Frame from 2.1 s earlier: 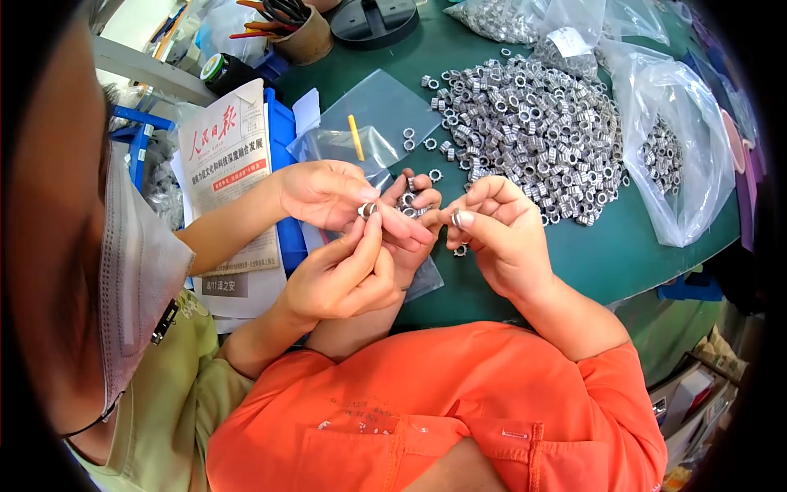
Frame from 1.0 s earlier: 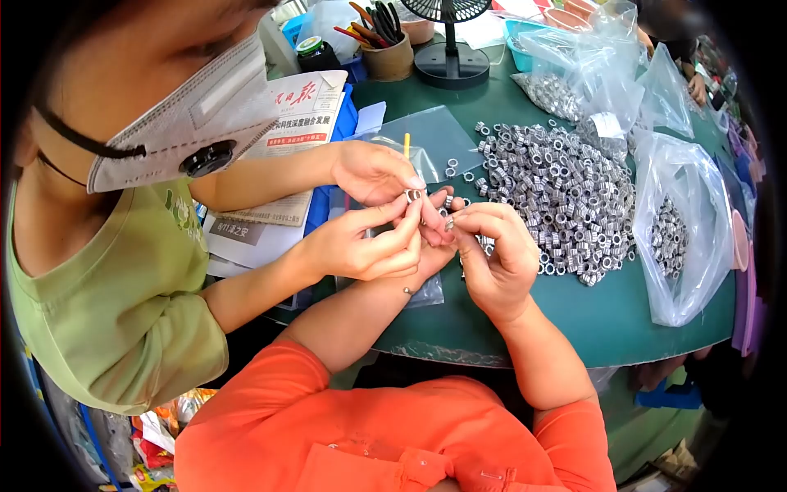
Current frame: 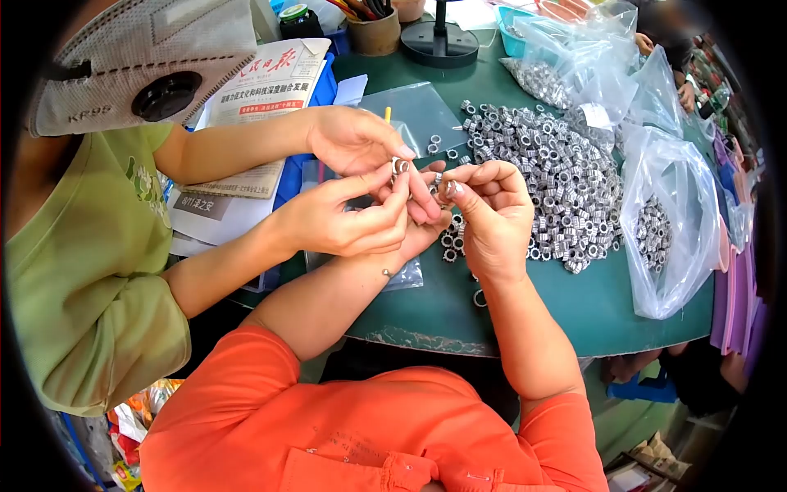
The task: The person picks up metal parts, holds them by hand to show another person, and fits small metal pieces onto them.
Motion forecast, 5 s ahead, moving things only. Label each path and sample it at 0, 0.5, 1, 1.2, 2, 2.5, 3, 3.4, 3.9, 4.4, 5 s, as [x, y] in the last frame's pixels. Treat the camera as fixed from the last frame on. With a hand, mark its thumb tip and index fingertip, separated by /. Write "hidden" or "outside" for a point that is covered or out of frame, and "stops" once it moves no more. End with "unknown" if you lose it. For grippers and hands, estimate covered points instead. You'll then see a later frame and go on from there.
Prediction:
handful of ribbed metal rings: [435, 187] [427, 213] [424, 220] [425, 217] [425, 214] [428, 214] [433, 209] [427, 213] stops
small silver metal ring: [450, 189] [443, 185] [446, 190] [445, 191] [424, 172] hidden hidden hidden hidden hidden hidden
left hand: [401, 162]/[437, 165] [401, 164]/[434, 170] [403, 163]/[430, 173] [400, 165]/[424, 174] [394, 156]/[434, 163] [405, 165]/[441, 169] [410, 166]/[439, 169] [422, 172]/[440, 171] [407, 167]/[441, 172] [402, 165]/[430, 168] [408, 159]/[424, 163]
right hand: [458, 184]/[476, 173] [456, 184]/[472, 171] [455, 185]/[474, 172] [455, 188]/[474, 173] [436, 170]/[433, 162] unknown

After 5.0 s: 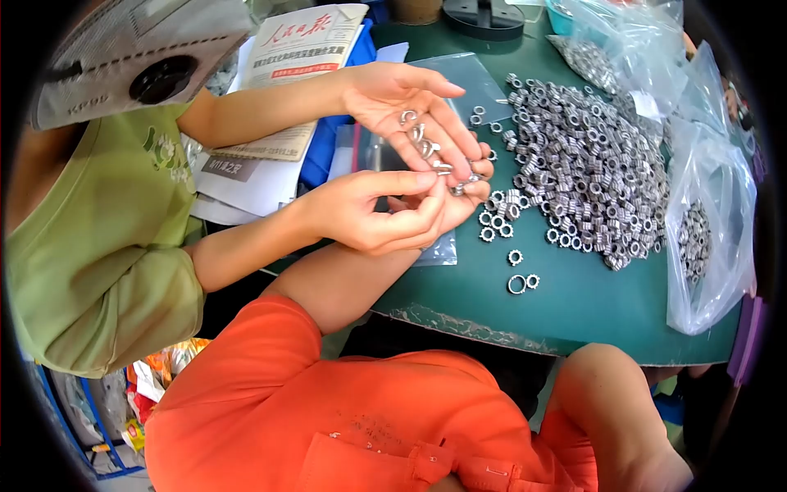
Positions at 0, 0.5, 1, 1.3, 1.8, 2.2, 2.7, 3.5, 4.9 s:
large thin metal ring: [516, 284] [516, 284] [516, 284] [516, 284] [516, 284] [516, 284] [488, 284] [470, 295] [470, 295]
left hand: [448, 128]/[465, 133] [424, 125]/[445, 131] [425, 111]/[449, 121] [434, 120]/[464, 136] [440, 118]/[469, 137] [431, 114]/[469, 128] [427, 121]/[470, 136] [461, 135]/[472, 141] [453, 125]/[472, 140]

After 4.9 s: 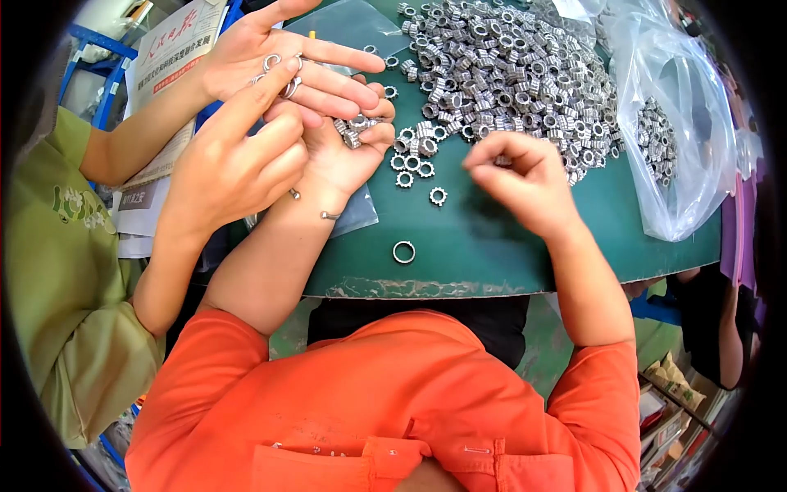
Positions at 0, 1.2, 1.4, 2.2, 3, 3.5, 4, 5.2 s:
ribbed metal ring: [438, 196] [481, 171] hidden hidden hidden hidden hidden hidden
right hand: [477, 175]/[469, 166] [473, 178]/[459, 163] [427, 162]/[442, 154] [442, 160]/[444, 152] [428, 156]/[423, 142] [435, 155]/[428, 142] [433, 184]/[429, 163] [419, 192]/[429, 165]

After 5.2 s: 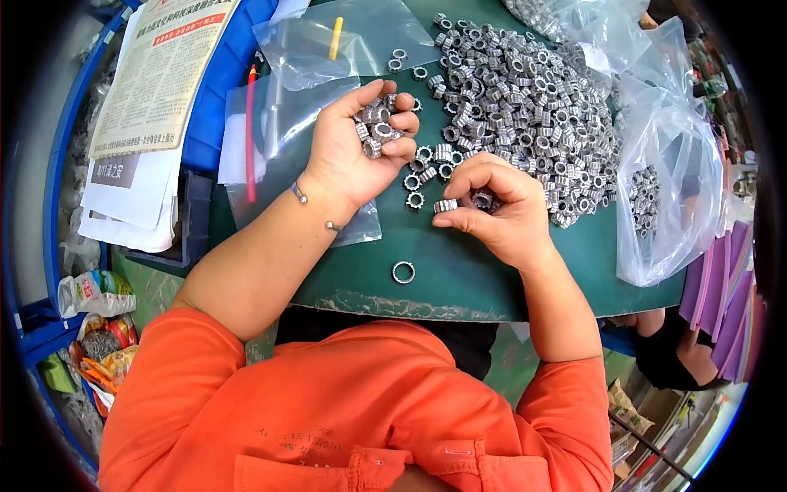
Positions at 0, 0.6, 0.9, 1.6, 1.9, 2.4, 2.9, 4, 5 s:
ribbed metal ring: hidden hidden hidden [426, 174] [442, 181] [443, 177] [466, 167] hidden hidden
ribbed metal ring: [414, 200] [414, 200] [414, 200] [414, 200] [414, 200] [414, 200] [414, 200] [436, 199] hidden
ribbed metal ring: [412, 182] [412, 182] [412, 182] [412, 182] [412, 182] [412, 182] [412, 182] [412, 182] [423, 194]
right hand: [438, 220]/[453, 195] [442, 214]/[447, 193] [443, 207]/[451, 192] [443, 179]/[447, 167] [442, 188]/[448, 175] [446, 184]/[442, 173] [472, 164]/[448, 164] [444, 205]/[438, 195] [424, 204]/[438, 198]

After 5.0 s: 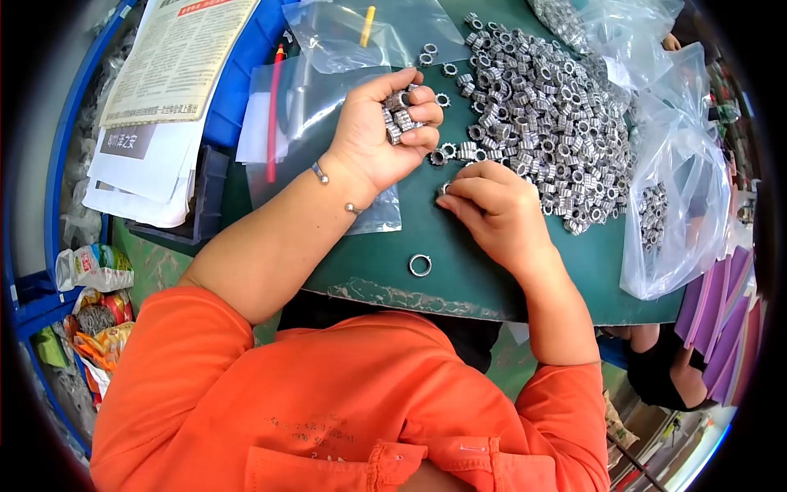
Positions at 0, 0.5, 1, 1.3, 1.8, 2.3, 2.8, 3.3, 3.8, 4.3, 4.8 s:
handful of ribbed metal rings: [398, 117] [398, 117] [397, 114] [394, 112] [386, 105] [388, 106] [389, 108] [411, 128] [435, 161] stops
ribbed metal ring: [445, 189] [453, 195] [484, 189] [486, 190] hidden hidden hidden hidden hidden hidden hidden
ribbed metal ring: hidden hidden hidden hidden hidden [450, 177] [478, 165] [476, 158] [486, 147] [490, 142] [495, 142]
left hand: [410, 70]/[417, 77] [408, 70]/[416, 77] [406, 68]/[414, 75] [404, 66]/[412, 73] [391, 57]/[401, 63] [392, 60]/[402, 66] [398, 60]/[404, 69] [428, 79]/[432, 89] [478, 128]/[479, 134] [476, 128]/[470, 130] [477, 132]/[471, 129]
right hand: [447, 199]/[461, 194] [462, 206]/[478, 199] [497, 187]/[490, 162] [492, 190]/[492, 166] [436, 163]/[439, 147] [460, 181]/[458, 171] [487, 160]/[472, 153] [480, 161]/[481, 147] [495, 152]/[501, 144] [482, 154]/[494, 130] [492, 150]/[498, 133]

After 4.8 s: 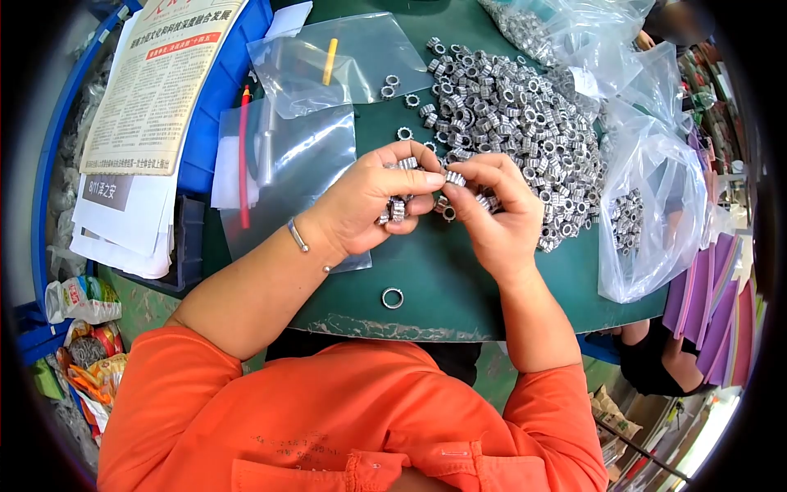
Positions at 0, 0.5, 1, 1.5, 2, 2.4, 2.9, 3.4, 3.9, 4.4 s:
handful of ribbed metal rings: [397, 200] [353, 147] [351, 142] [371, 161] [410, 184] [400, 178] [396, 172] [396, 165] [397, 168] [401, 171]
ribbed metal ring: hidden [389, 176] [396, 188] [435, 185] hidden hidden hidden hidden hidden hidden
ribbed metal ring: hidden hidden hidden hidden hidden hidden [429, 184] [453, 169] [454, 170] [499, 163]
left hand: [436, 171]/[431, 168] [364, 103]/[369, 98] [349, 99]/[367, 98] [369, 118]/[386, 119] [406, 143]/[439, 139] [391, 131]/[440, 127] [383, 128]/[428, 122] [380, 121]/[423, 115] [382, 123]/[425, 116] [384, 124]/[431, 118]
right hand: [453, 187]/[458, 169] [419, 169]/[414, 164] [405, 191]/[409, 183] [440, 186]/[434, 168] [648, 176]/[650, 182] [429, 213]/[430, 187] [432, 195]/[433, 173] [459, 168]/[449, 155] [472, 165]/[452, 158] [494, 164]/[485, 141]

